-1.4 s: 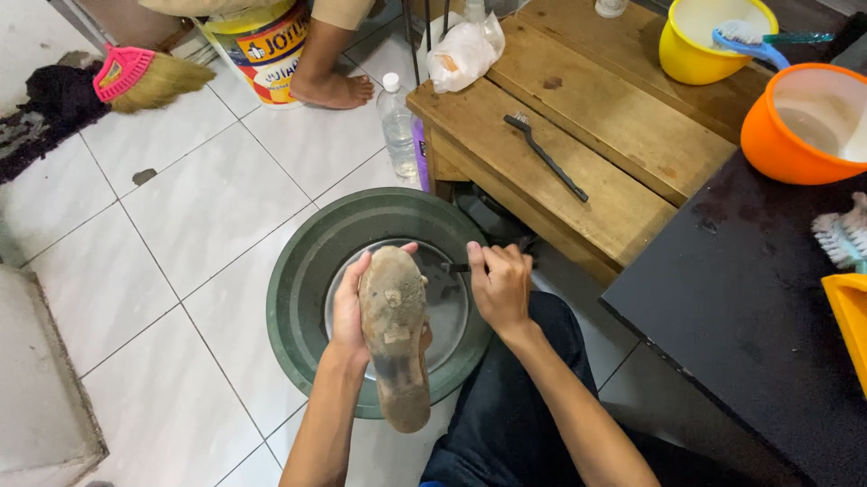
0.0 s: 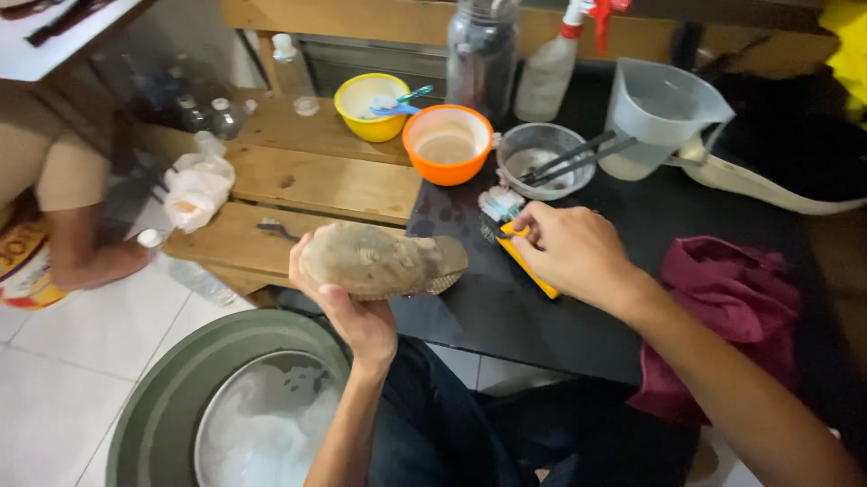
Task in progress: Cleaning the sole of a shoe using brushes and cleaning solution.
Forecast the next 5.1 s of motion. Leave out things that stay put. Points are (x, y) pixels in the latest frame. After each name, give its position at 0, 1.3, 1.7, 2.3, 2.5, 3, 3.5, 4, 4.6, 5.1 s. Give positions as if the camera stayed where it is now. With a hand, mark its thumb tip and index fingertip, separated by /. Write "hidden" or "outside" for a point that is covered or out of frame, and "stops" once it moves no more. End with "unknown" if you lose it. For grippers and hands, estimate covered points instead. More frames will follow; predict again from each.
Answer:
beige shoe: (382, 262) (409, 311) (430, 313) (427, 305) (425, 301) (424, 296) (438, 292) (445, 294) (445, 303) (451, 298)
wooden scrub brush with pale bristles: hidden (623, 261) (649, 222) (550, 150) (540, 155) (569, 117) (609, 158) (460, 309) (452, 287) (462, 291)
thin black detail brush: (512, 257) (469, 201) stops
left hand: (324, 292)/(307, 242) (439, 365)/(376, 301) (469, 370)/(399, 313) (457, 357)/(392, 296) (467, 357)/(395, 292) (456, 345)/(390, 285) (474, 338)/(409, 276) (489, 346)/(425, 277) (488, 344)/(427, 277) (494, 348)/(439, 277)
right hand: (522, 242)/(521, 233) (604, 248)/(616, 255) (643, 197)/(606, 208) (545, 135)/(556, 139) (540, 149)/(543, 145) (557, 115)/(576, 101) (648, 119)/(600, 120) (465, 283)/(453, 283) (449, 271)/(436, 265) (459, 276)/(438, 268)

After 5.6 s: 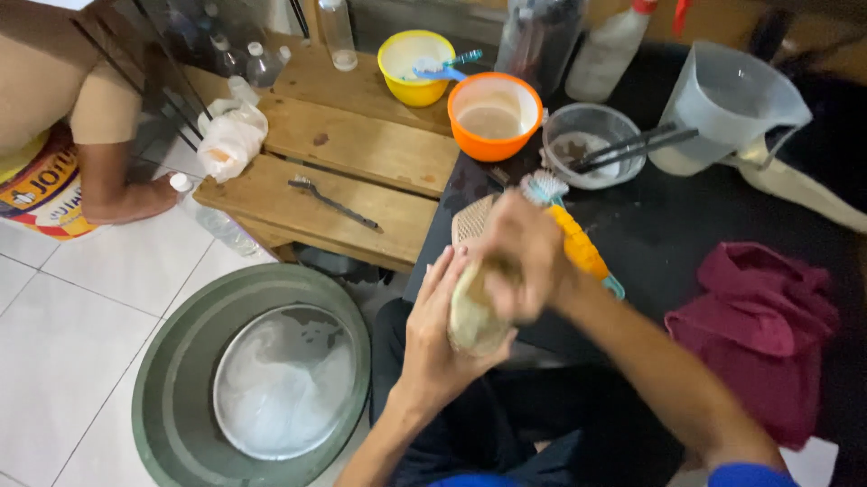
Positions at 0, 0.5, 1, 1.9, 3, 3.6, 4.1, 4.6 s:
beige shoe: (474, 281) (466, 282) (468, 280) (475, 290) (475, 287) (466, 287) (467, 291) (457, 287)
wooden scrub brush with pale bristles: (493, 277) (484, 292) (479, 297) (489, 267) (494, 263) (490, 267) (476, 268) (479, 277)
left hand: (514, 332)/(465, 259) (506, 339)/(456, 260) (505, 339)/(455, 262) (507, 338)/(459, 264) (505, 336)/(455, 267) (501, 342)/(450, 262) (502, 341)/(443, 261) (500, 337)/(438, 265)
right hand: (491, 264)/(473, 258) (483, 304)/(463, 271) (492, 324)/(456, 267) (488, 257)/(484, 242) (495, 256)/(493, 239) (483, 280)/(476, 254) (468, 269)/(466, 247) (461, 291)/(468, 275)

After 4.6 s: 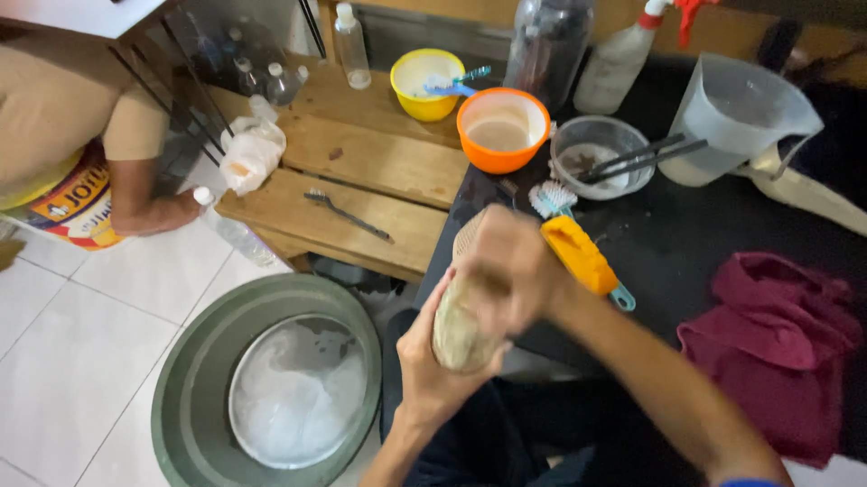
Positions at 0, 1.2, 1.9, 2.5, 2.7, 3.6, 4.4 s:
beige shoe: (465, 295) (476, 290) (488, 304) (467, 289) (454, 288) (453, 278) (456, 272)
wooden scrub brush with pale bristles: (485, 284) (513, 293) (512, 290) (509, 256) (488, 253) (477, 228) (617, 150)
left hand: (507, 346)/(446, 273) (514, 330)/(449, 275) (534, 341)/(463, 293) (498, 335)/(432, 285) (486, 337)/(421, 284) (479, 335)/(425, 268) (474, 325)/(419, 268)
right hand: (467, 298)/(474, 283) (492, 295)/(498, 277) (499, 288)/(507, 271) (503, 244)/(510, 243) (473, 252)/(482, 248) (472, 223)/(476, 218) (658, 88)/(595, 131)

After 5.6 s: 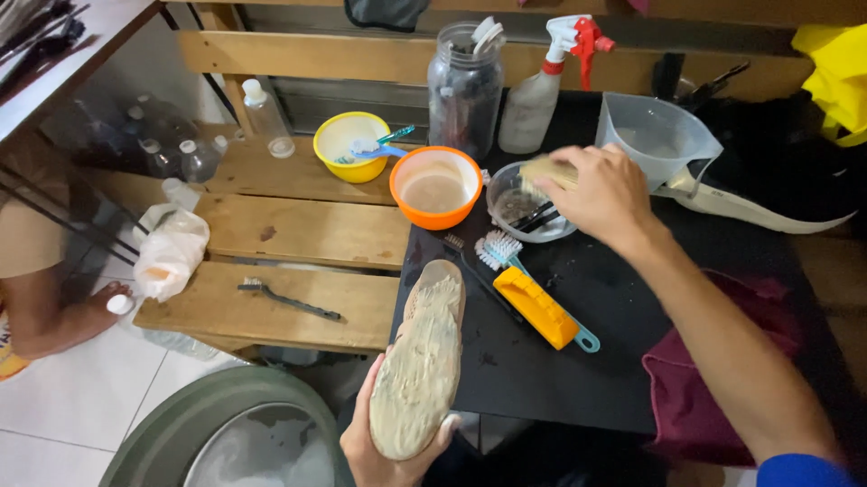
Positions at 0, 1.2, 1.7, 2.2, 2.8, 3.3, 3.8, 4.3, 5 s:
beige shoe: (419, 360) (427, 365) (427, 367) (434, 352) (438, 353) (445, 347) (453, 346) (447, 349) (430, 338)
wooden scrub brush with pale bristles: (551, 173) (444, 336) (436, 358) (440, 388) (439, 333) (446, 338) (462, 344) (458, 349) (421, 432)
left hand: (453, 418)/(379, 360) (471, 420)/(392, 360) (475, 418)/(401, 355) (478, 410)/(411, 343) (475, 400)/(420, 327) (485, 388)/(432, 320) (496, 387)/(437, 317) (489, 393)/(434, 320) (434, 385)/(402, 325)
right hand: (538, 182)/(552, 161) (451, 310)/(439, 309) (443, 330)/(431, 333) (431, 378)/(423, 364) (429, 323)/(425, 309) (436, 343)/(427, 313) (463, 377)/(438, 321) (441, 340)/(432, 337) (414, 454)/(408, 409)

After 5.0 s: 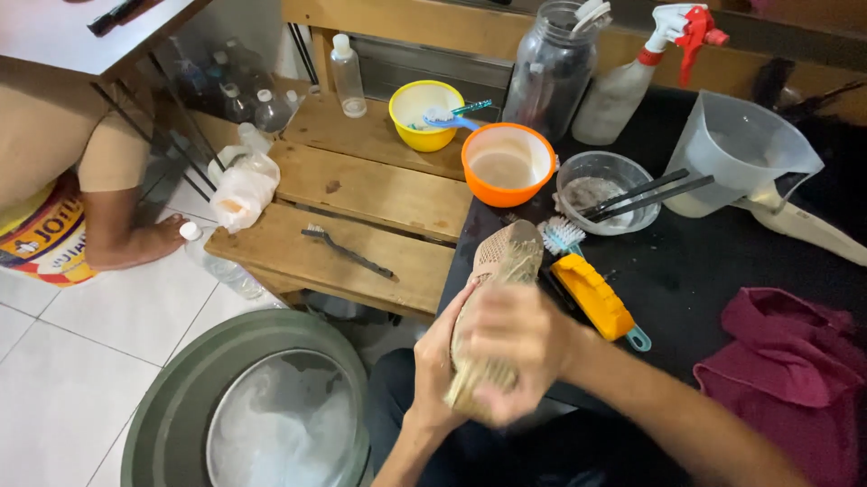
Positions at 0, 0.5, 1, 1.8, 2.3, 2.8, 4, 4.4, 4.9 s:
wooden scrub brush with pale bristles: (481, 379) (470, 384) (467, 387) (475, 383) (487, 337) (514, 291) (507, 358) (521, 276) (513, 330)
left hand: (492, 344)/(467, 284) (495, 340)/(502, 309) (553, 338)/(511, 288) (478, 330)/(478, 294) (495, 352)/(463, 313) (528, 351)/(491, 291) (525, 364)/(485, 300) (525, 369)/(469, 302) (518, 368)/(459, 303)
right hand: (473, 396)/(469, 357) (462, 394)/(452, 353) (476, 293)/(473, 285) (483, 355)/(469, 335) (476, 294)/(478, 281) (493, 314)/(493, 291) (506, 334)/(508, 318) (516, 273)/(523, 272) (501, 311)/(510, 301)

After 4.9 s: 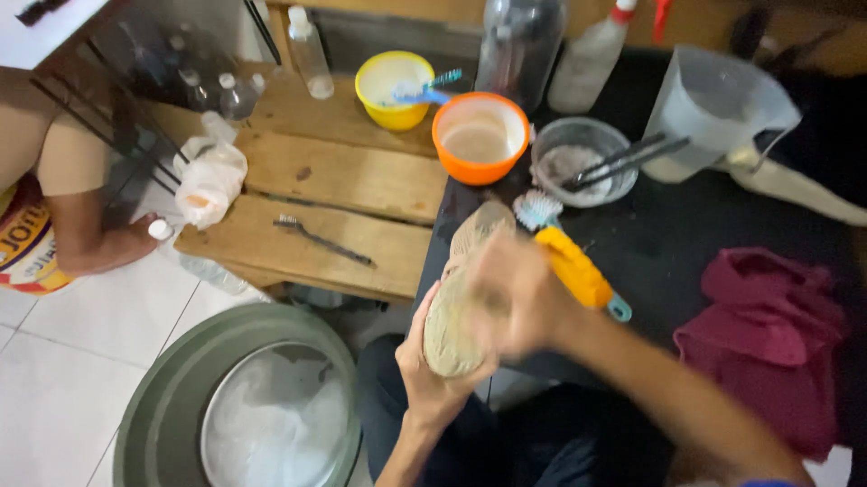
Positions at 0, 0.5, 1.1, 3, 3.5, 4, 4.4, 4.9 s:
beige shoe: (463, 295) (457, 289) (458, 283) (481, 291) (476, 291) (486, 293) (483, 304) (493, 306)
wooden scrub brush with pale bristles: (488, 308) (501, 266) (484, 305) (486, 298) (482, 318) (483, 354) (507, 318) (498, 293)
left hand: (497, 345)/(435, 283) (486, 334)/(420, 285) (490, 333)/(426, 287) (480, 332)/(458, 283) (493, 343)/(461, 283) (485, 337)/(457, 281) (510, 349)/(459, 284) (524, 353)/(475, 289)
right hand: (474, 289)/(484, 279) (496, 248)/(506, 244) (470, 293)/(491, 280) (484, 257)/(460, 274) (460, 284)/(454, 270) (471, 379)/(466, 344) (487, 325)/(486, 311) (491, 297)/(479, 285)

